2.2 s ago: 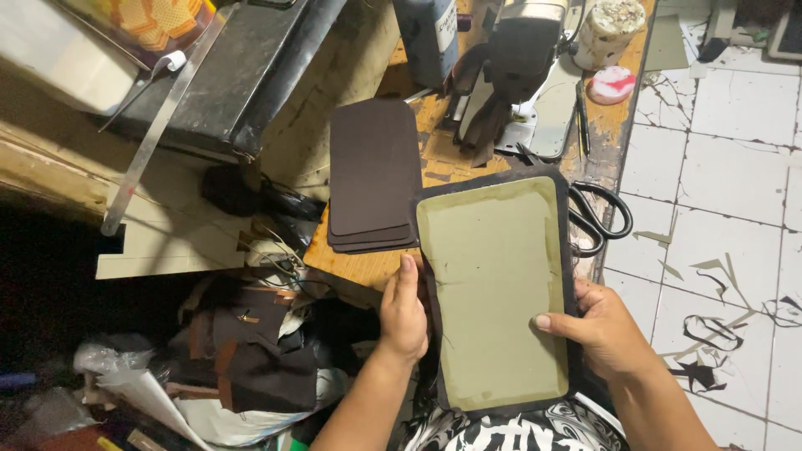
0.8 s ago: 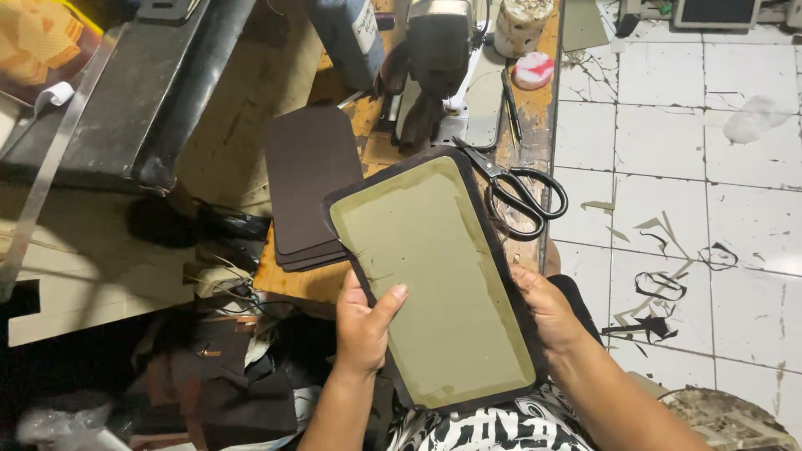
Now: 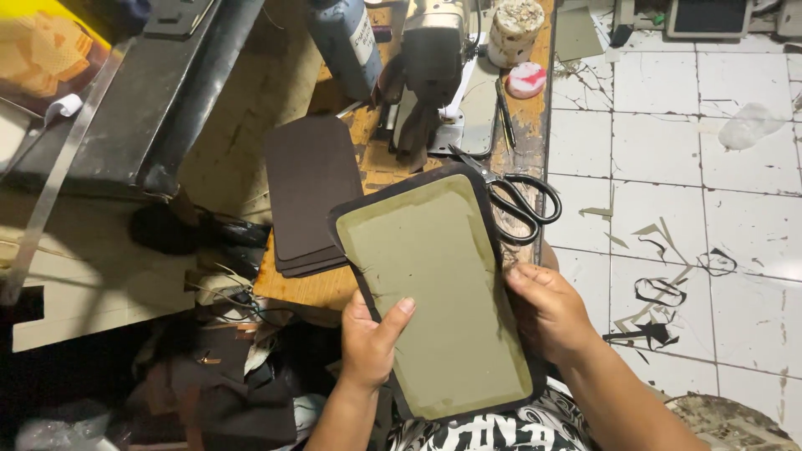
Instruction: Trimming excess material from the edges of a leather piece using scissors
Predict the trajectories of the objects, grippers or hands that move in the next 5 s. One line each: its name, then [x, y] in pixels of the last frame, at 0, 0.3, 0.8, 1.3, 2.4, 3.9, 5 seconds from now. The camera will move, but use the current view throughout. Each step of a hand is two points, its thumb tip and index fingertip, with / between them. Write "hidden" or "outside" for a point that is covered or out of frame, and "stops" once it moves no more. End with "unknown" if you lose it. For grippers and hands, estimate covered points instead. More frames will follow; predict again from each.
dark leather panel with olive backing: [436, 294] [436, 293] [438, 290] [441, 293] [452, 300] [456, 300] [450, 287]
left hand: [407, 301]/[400, 283] [409, 299]/[401, 278] [410, 298]/[401, 276] [414, 302]/[406, 278] [424, 306]/[416, 282] [430, 307]/[422, 277] [421, 289]/[411, 265]
right hand: [509, 277]/[496, 281] [510, 272]/[514, 297] [513, 273]/[508, 294] [517, 262]/[495, 269] [518, 253]/[497, 262] [538, 221]/[518, 235] [518, 227]/[501, 248]

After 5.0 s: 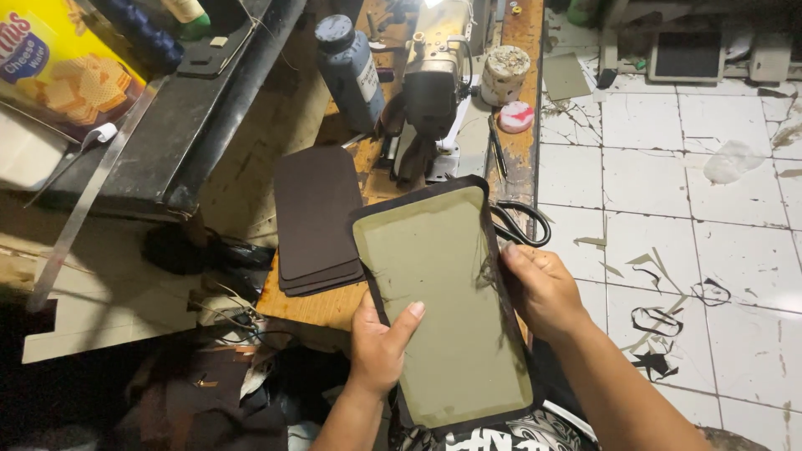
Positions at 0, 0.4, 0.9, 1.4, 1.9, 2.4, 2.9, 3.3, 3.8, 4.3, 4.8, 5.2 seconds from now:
dark leather panel with olive backing: [445, 304] [436, 304] [429, 305] [419, 303] [410, 292] [411, 285] [405, 286] [405, 294] [410, 300] [419, 298] [353, 281] [368, 284]
left hand: [417, 305]/[408, 283] [406, 301]/[397, 278] [406, 309]/[392, 288] [387, 306]/[374, 282] [389, 291]/[368, 273] [392, 287]/[371, 268] [383, 290]/[360, 274] [391, 301]/[370, 284] [388, 311]/[375, 288] [402, 306]/[389, 284] [335, 299]/[310, 278] [348, 300]/[328, 277]
right hand: [507, 249]/[492, 268] [507, 274]/[491, 286] [500, 305]/[498, 312] [491, 311]/[486, 323] [489, 309]/[484, 323] [500, 297]/[492, 317] [495, 307]/[489, 319] [475, 300]/[473, 304] [494, 278]/[476, 272] [440, 320]/[462, 250] [624, 229]/[601, 246] [568, 247]/[563, 266]

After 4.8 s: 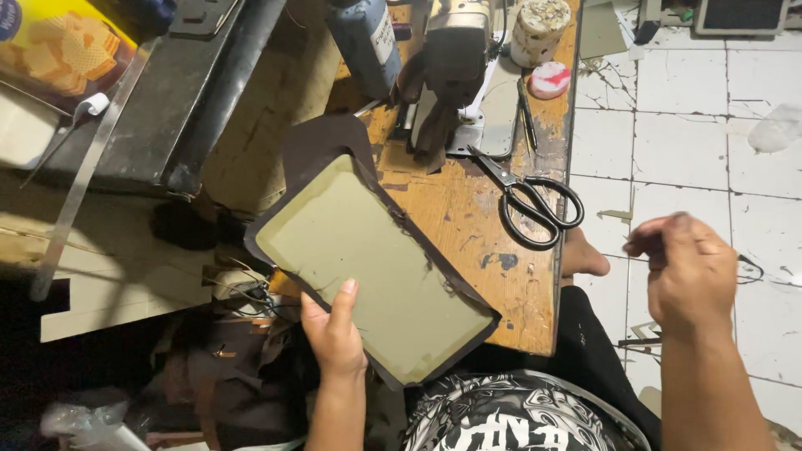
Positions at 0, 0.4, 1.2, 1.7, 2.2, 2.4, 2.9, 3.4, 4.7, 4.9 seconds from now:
dark leather panel with olive backing: [368, 266] [384, 269] [417, 287] [424, 294] stops
black-handled scissors: [520, 192] [520, 192] [521, 192] [534, 205] [567, 289] [562, 295] [549, 288] [546, 292] [561, 266] [558, 262]
left hand: [349, 285]/[323, 262] [363, 287]/[342, 261] [407, 280]/[391, 245] [483, 317]/[471, 265] [466, 274]/[466, 274] [465, 272]/[466, 272] [468, 271]/[467, 273] [466, 269]/[465, 273] stops
right hand: [676, 213]/[646, 231] [608, 232]/[600, 253] [538, 231]/[542, 207] [556, 240]/[562, 210] [576, 318]/[597, 288] [570, 317]/[592, 287] [561, 303]/[576, 279] [567, 319]/[573, 278] [576, 295]/[596, 257] [564, 281]/[589, 259]

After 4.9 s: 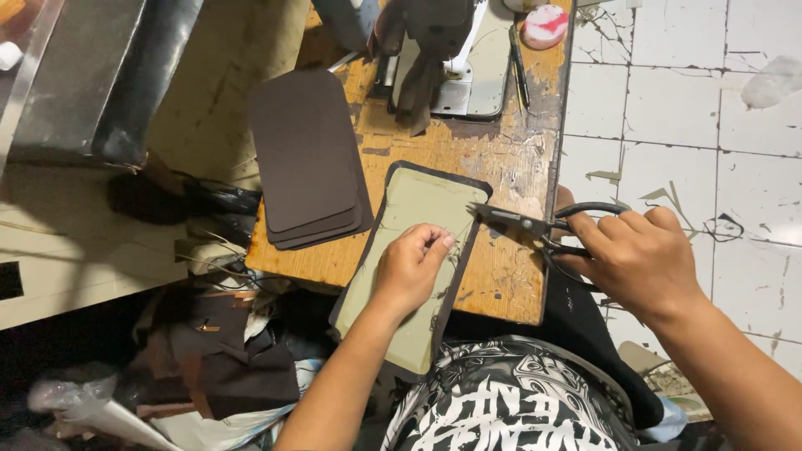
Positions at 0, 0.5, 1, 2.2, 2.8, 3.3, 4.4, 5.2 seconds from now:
dark leather panel with olive backing: [410, 267] [410, 267] [413, 268] [413, 268] [413, 268] [400, 270] [528, 181] [533, 170]
black-handled scissors: [551, 232] [549, 236] [571, 228] [529, 193] [519, 189] [529, 191] stops
left hand: [450, 236]/[448, 248] [419, 241]/[419, 253] [273, 308]/[276, 290] [353, 348]/[330, 329] [309, 315]/[331, 308] [340, 342]/[334, 320] [401, 280]/[395, 271] [413, 296]/[400, 276]
right hand: [557, 251]/[584, 228] [558, 261]/[582, 223] [581, 264]/[609, 219] [530, 214]/[553, 192] [556, 204]/[579, 220] [510, 281]/[511, 272] [501, 252]/[520, 233] [533, 239]/[545, 211]

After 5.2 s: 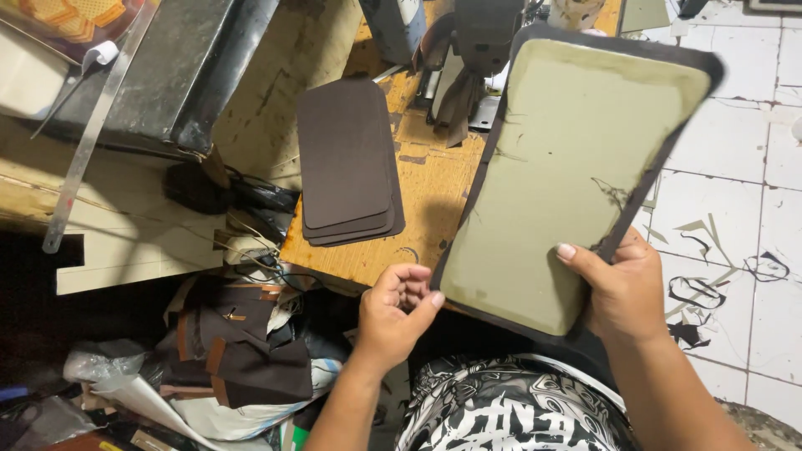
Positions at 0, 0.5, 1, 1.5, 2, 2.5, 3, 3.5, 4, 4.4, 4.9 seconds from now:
dark leather panel with olive backing: [566, 182] [485, 234] [431, 222] [431, 226] [438, 228] [479, 231] [484, 227] [475, 232] [465, 238] [443, 261] [430, 312]
left hand: [438, 295]/[427, 275] [441, 318]/[436, 259] [420, 289]/[411, 258] [422, 294]/[412, 271] [429, 297]/[421, 269] [370, 266]/[416, 254] [419, 281]/[431, 308] [412, 271]/[417, 301] [408, 266]/[398, 297] [412, 261]/[403, 236] [418, 306]/[426, 287]
right hand: [562, 249]/[575, 222] [518, 278]/[515, 242] [532, 269]/[515, 272] [526, 276]/[518, 284] [528, 265]/[542, 294] [538, 260]/[522, 264] [538, 261]/[535, 278] [537, 274]/[522, 281] [532, 283]/[534, 303] [516, 302]/[498, 291] [528, 258]/[515, 269]

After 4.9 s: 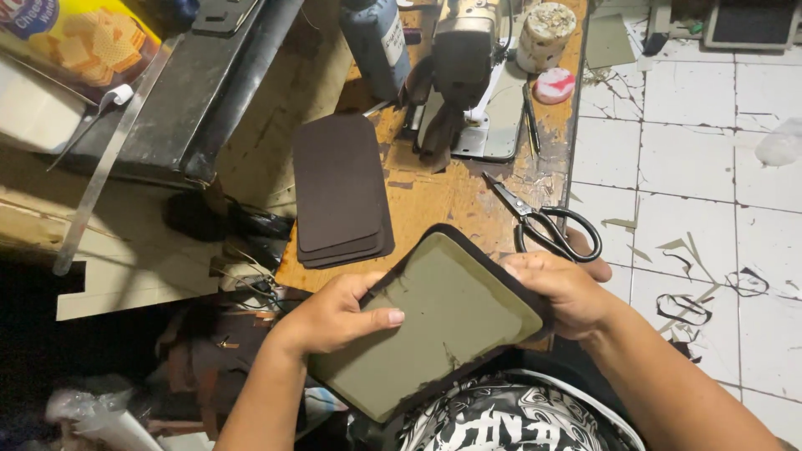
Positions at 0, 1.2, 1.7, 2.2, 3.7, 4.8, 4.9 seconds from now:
dark leather panel with olive backing: [420, 326] [427, 350] [430, 350] [433, 356] [435, 330] [433, 322] [434, 322]
left hand: [407, 317]/[414, 300] [418, 333]/[425, 322] [417, 332]/[429, 320] [424, 338]/[434, 325] [407, 316]/[417, 292] [401, 302]/[410, 278] [401, 303]/[409, 280]
right hand: [510, 273]/[498, 284] [507, 294]/[499, 308] [510, 292]/[496, 301] [505, 288]/[497, 306] [541, 258]/[505, 282] [530, 258]/[515, 264] [530, 260]/[514, 266]

